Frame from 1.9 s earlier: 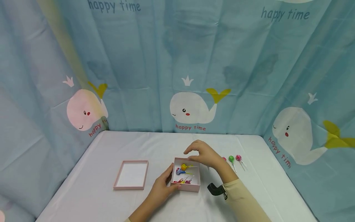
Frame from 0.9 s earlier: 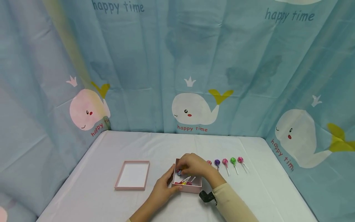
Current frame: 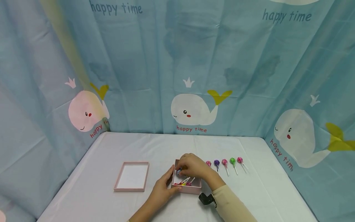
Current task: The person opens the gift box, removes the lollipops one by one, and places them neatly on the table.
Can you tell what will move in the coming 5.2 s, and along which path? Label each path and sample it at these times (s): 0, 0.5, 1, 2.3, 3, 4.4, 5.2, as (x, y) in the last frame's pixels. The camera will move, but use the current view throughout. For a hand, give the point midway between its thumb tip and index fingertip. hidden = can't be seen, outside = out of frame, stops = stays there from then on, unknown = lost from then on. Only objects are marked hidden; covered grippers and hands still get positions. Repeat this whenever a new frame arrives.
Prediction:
blue lollipop: (179, 173) (187, 159) (203, 159) (214, 183) stops
right hand: (173, 174) (181, 159) (198, 160) (210, 183) (210, 185) (199, 164) (181, 169)

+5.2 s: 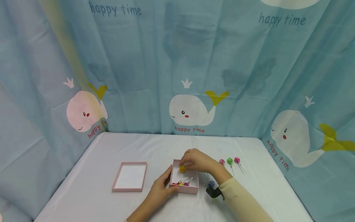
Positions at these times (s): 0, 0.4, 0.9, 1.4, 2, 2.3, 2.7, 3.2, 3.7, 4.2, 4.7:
yellow lollipop: (183, 169) (182, 170) (181, 170) (181, 171) (181, 172) (180, 172) (182, 164) (194, 155) (210, 159) (220, 168) (223, 173)
right hand: (179, 169) (177, 172) (176, 173) (176, 173) (175, 175) (175, 174) (177, 166) (189, 156) (206, 160) (217, 169) (220, 173)

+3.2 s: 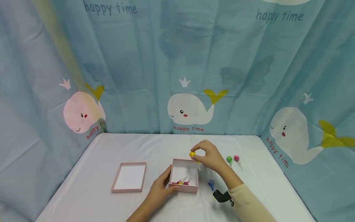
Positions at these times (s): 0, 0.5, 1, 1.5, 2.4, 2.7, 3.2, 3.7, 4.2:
yellow lollipop: (193, 155) (209, 158) (219, 167) (223, 172) (219, 178) stops
right hand: (188, 156) (205, 159) (216, 168) (219, 172) (215, 179) (215, 180) (216, 180) (216, 179) (218, 174)

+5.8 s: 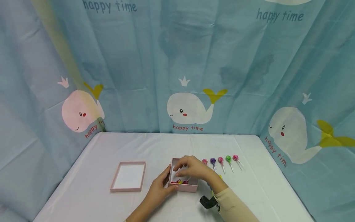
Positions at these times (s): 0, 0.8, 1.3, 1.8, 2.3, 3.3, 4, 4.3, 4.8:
red lollipop: (174, 182) (174, 182) (173, 181) (173, 181) (173, 181) (173, 179) (174, 173) (177, 165) (191, 157)
right hand: (171, 175) (170, 182) (172, 182) (171, 176) (169, 179) (170, 182) (169, 174) (172, 166) (187, 158)

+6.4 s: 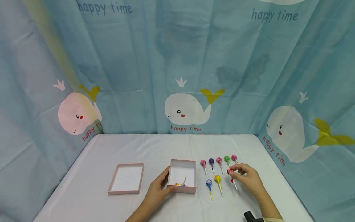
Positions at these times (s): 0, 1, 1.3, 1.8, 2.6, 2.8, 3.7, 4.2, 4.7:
red lollipop: (230, 172) (227, 178) stops
right hand: (227, 172) (223, 178) (224, 178) (225, 176) (214, 162) (207, 158) (173, 165) (170, 177) (172, 185)

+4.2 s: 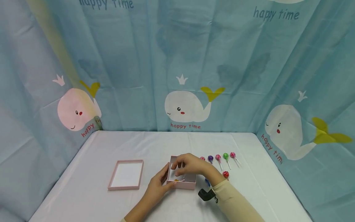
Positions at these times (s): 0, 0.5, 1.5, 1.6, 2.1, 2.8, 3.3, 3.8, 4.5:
yellow lollipop: (176, 180) (176, 180) (174, 180) (174, 180) (173, 176) (178, 157) (194, 153) (220, 157) (238, 168)
right hand: (170, 174) (172, 182) (169, 184) (169, 184) (169, 178) (173, 159) (190, 155) (217, 158) (236, 169)

